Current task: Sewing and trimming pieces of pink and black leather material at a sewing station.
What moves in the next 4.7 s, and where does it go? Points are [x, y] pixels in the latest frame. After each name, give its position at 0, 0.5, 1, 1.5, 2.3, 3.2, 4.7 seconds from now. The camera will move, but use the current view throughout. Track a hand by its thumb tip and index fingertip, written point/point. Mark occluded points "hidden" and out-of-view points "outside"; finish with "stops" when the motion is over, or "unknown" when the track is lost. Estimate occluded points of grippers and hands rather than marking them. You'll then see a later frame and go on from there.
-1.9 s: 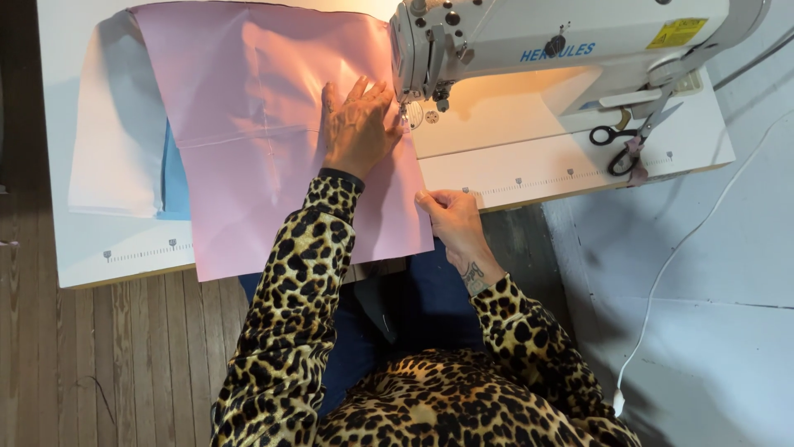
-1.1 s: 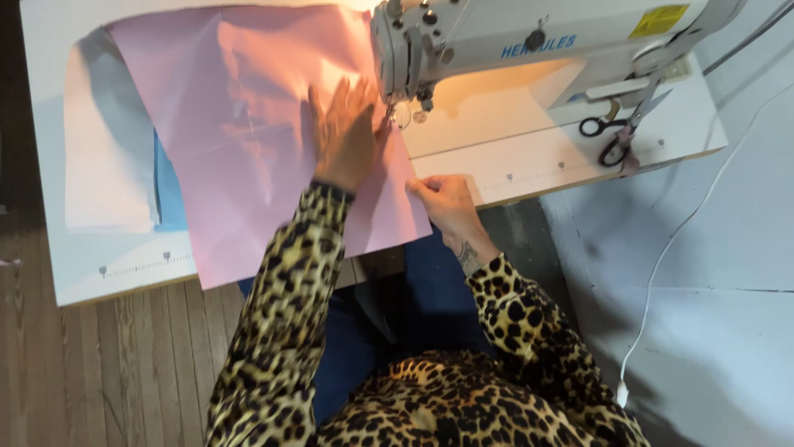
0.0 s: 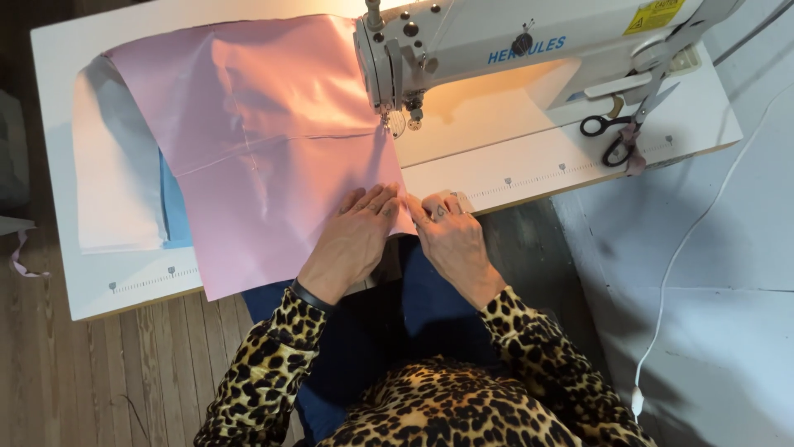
pink, blue and black sewn leather piece: [254, 147] [255, 143] [254, 150] [254, 144] [253, 109] [248, 89] [231, 90]
left hand: [380, 227]/[392, 196] [384, 254]/[397, 201] [395, 259]/[401, 198] [396, 247]/[400, 187] [410, 207]/[394, 150] [390, 181]/[388, 136] [384, 188]/[383, 139]
right hand: [420, 219]/[408, 193] [427, 213]/[406, 190] [430, 217]/[406, 190] [427, 208]/[406, 178] [422, 177]/[401, 149] [530, 143]/[534, 118] [574, 133]/[594, 101]

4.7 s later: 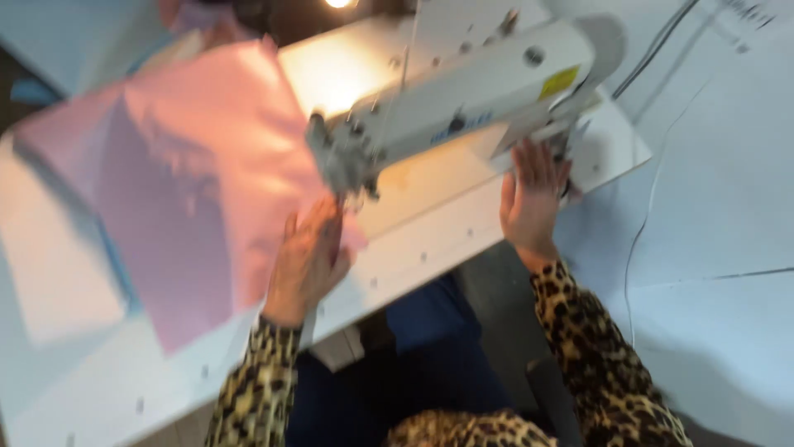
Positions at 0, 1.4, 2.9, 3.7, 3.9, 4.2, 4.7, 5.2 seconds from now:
pink, blue and black sewn leather piece: [180, 186] [57, 324] outside [3, 345] outside outside [24, 365] [111, 267]
left hand: [345, 253]/[337, 207] [271, 322]/[246, 283] [196, 345]/[178, 320] [197, 351]/[191, 336] [123, 368]/[110, 358] [77, 417]/[72, 413] outside [65, 394]/[69, 383]
right hand: [511, 176]/[521, 148] [347, 278]/[342, 263] [198, 327]/[199, 321] [243, 364]/[234, 351] [279, 352]/[258, 322] [272, 271]/[266, 234] [203, 251]/[186, 205] [318, 238]/[318, 238]

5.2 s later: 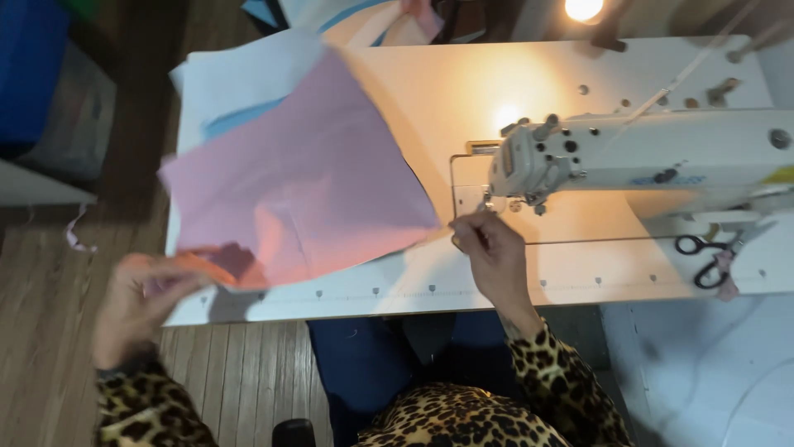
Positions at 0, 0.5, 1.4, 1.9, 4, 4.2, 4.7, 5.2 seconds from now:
pink, blue and black sewn leather piece: [298, 186] [320, 151] [320, 151] [320, 151] [320, 151] [320, 151] [358, 180] [308, 236]
black-handled scissors with pink ribbon: [722, 250] [722, 250] [716, 228] [721, 264] outside outside [781, 278] [781, 278]
left hand: [206, 282]/[212, 274] [348, 270]/[353, 271] [282, 336]/[287, 334] [293, 340]/[301, 336] unknown
right hand: [455, 222]/[453, 222] [374, 314]/[370, 314] [688, 234]/[712, 258] [697, 260]/[698, 272] [763, 261]/[759, 286] [751, 249]/[762, 286] [700, 300]/[711, 305] [426, 204]/[452, 169]

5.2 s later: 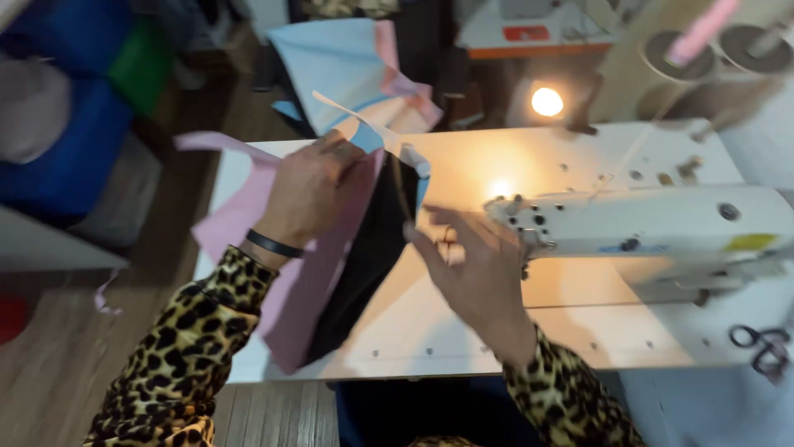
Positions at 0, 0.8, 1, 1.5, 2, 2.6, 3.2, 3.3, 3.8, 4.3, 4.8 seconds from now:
pink, blue and black sewn leather piece: [316, 255] [342, 353] [348, 347] [387, 326] [399, 322] [398, 333] [364, 328] [365, 325] [366, 319] [382, 327] [382, 321]
left hand: [364, 167]/[362, 160] [312, 303]/[325, 273] [327, 288]/[328, 272] [371, 271]/[367, 257] [391, 268]/[378, 259] [395, 287]/[386, 281] [418, 297]/[408, 288] [424, 299]/[414, 290] [433, 301]/[426, 291] [427, 331]/[405, 325] [412, 322]/[406, 306]
right hand: [408, 237]/[429, 212] [358, 246]/[354, 220] [368, 244]/[363, 225] [393, 256]/[379, 232] [404, 266]/[388, 242] [418, 272]/[419, 266] [438, 304]/[429, 278] [444, 304]/[435, 280] [453, 297]/[441, 275] [458, 298]/[453, 279] [456, 286]/[453, 273]

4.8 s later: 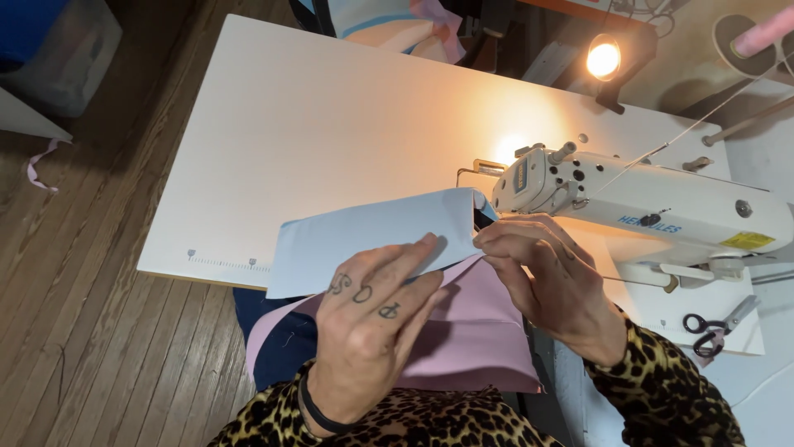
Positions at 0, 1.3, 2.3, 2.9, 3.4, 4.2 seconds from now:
pink, blue and black sewn leather piece: [403, 286] [423, 287] [410, 279] [399, 288] [405, 289] [406, 281]
left hand: [441, 292]/[436, 274] [325, 277]/[329, 258] [280, 244]/[282, 233] [232, 270]/[224, 257] [220, 278]/[215, 272] [393, 261]/[414, 253]
right hand: [485, 255]/[492, 243] [509, 227]/[523, 217] [554, 193]/[563, 194] [509, 240]/[523, 217] [511, 244]/[521, 236] [469, 231]/[473, 229]

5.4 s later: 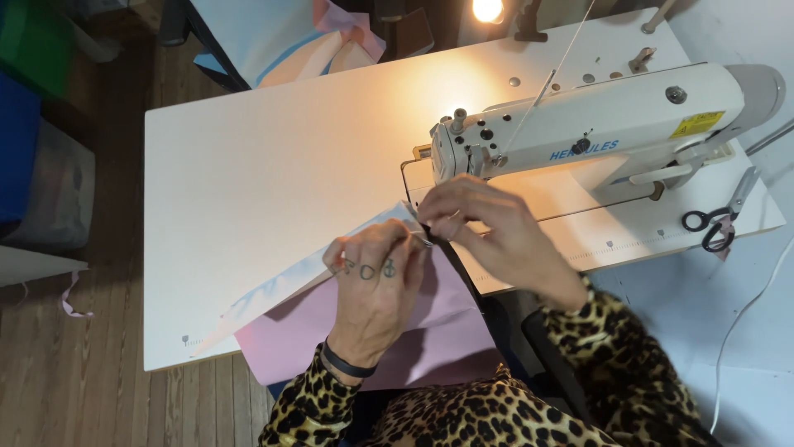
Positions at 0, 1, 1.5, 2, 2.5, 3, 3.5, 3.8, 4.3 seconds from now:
pink, blue and black sewn leather piece: [354, 304] [323, 356] [319, 352] [340, 320] [351, 308] [354, 307] [356, 307] [353, 311] [360, 309]
left hand: [419, 251]/[415, 237] [389, 313]/[377, 313] [406, 311]/[401, 309] [408, 269]/[404, 262] [412, 267]/[408, 255] [406, 266]/[411, 248] [409, 255]/[406, 246] [416, 259]/[410, 251] [415, 262]/[414, 247]
right hand: [432, 230]/[422, 215] [409, 314]/[394, 301] [422, 316]/[420, 301] [422, 272]/[420, 255] [430, 253]/[439, 241] [424, 259]/[431, 244] [428, 250]/[436, 239] [431, 260]/[432, 239] [441, 254]/[440, 246]

